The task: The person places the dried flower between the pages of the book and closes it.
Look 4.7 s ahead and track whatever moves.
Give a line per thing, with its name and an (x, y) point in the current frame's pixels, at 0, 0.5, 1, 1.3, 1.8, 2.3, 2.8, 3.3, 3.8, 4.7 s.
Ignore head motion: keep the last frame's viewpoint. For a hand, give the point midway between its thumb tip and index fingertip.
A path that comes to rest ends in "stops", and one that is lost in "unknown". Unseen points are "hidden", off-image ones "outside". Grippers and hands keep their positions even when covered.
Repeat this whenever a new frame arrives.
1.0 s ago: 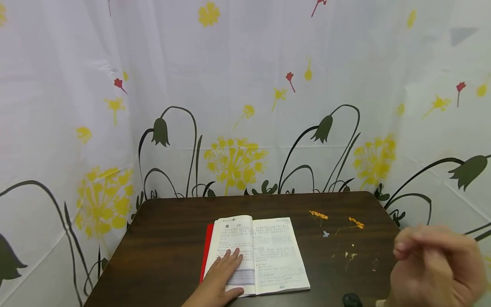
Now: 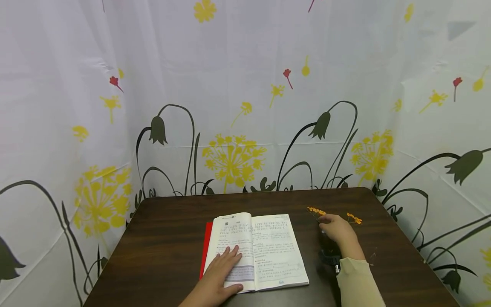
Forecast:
orange dried flower sprig: (316, 211) (312, 215) (312, 216) (309, 216) (310, 214) (314, 211) (316, 204) (294, 198) (260, 234) (264, 237)
right hand: (309, 220) (307, 224) (308, 228) (308, 228) (307, 226) (309, 219) (310, 213) (289, 209) (258, 234) (266, 232)

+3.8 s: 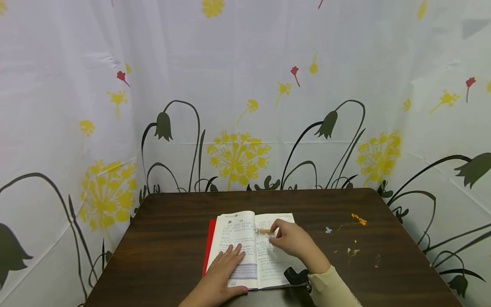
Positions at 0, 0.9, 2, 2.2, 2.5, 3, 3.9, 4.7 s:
right hand: (262, 233) (270, 231) (287, 263) (289, 264) (289, 265) (287, 264) (286, 248) (285, 243)

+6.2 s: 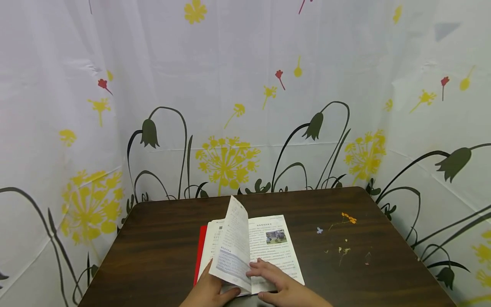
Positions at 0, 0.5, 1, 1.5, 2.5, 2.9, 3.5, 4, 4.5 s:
orange dried flower sprig: (348, 219) (348, 219) (348, 219) (348, 219) (348, 219) (345, 217) (342, 215) (337, 215) (339, 217)
left hand: (232, 273) (219, 259) (209, 259) (231, 269) stops
right hand: (244, 282) (240, 288) (238, 295) (240, 294) unknown

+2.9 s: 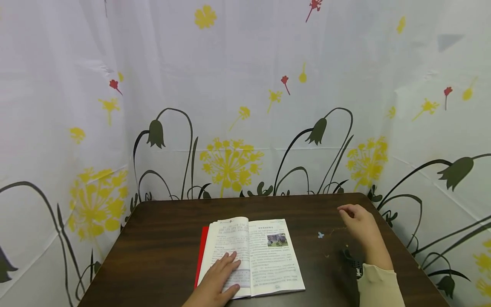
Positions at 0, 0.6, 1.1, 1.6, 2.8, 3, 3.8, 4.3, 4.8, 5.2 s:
orange dried flower sprig: (347, 222) (344, 219) (338, 220) (340, 222) (335, 211) (337, 205) (335, 188) (280, 225) (259, 243) (257, 245)
right hand: (327, 208) (323, 230) (326, 234) (333, 238) (332, 226) (333, 221) (324, 201) (277, 245) (256, 260) (250, 268)

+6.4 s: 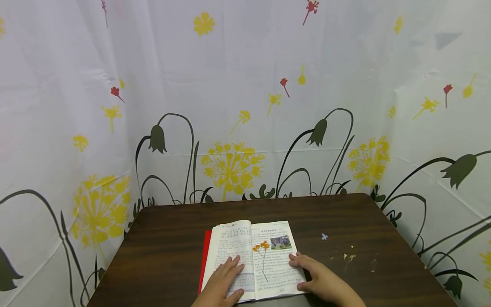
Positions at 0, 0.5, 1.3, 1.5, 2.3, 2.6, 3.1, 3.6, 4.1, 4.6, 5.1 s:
left hand: (236, 275) (236, 276) (235, 275) (236, 274) (215, 254) (228, 263) (239, 278) stops
right hand: (281, 274) (276, 255) (270, 246) (257, 258) (243, 292) (244, 295) (244, 298) (255, 291) (351, 233) (342, 255) (335, 255)

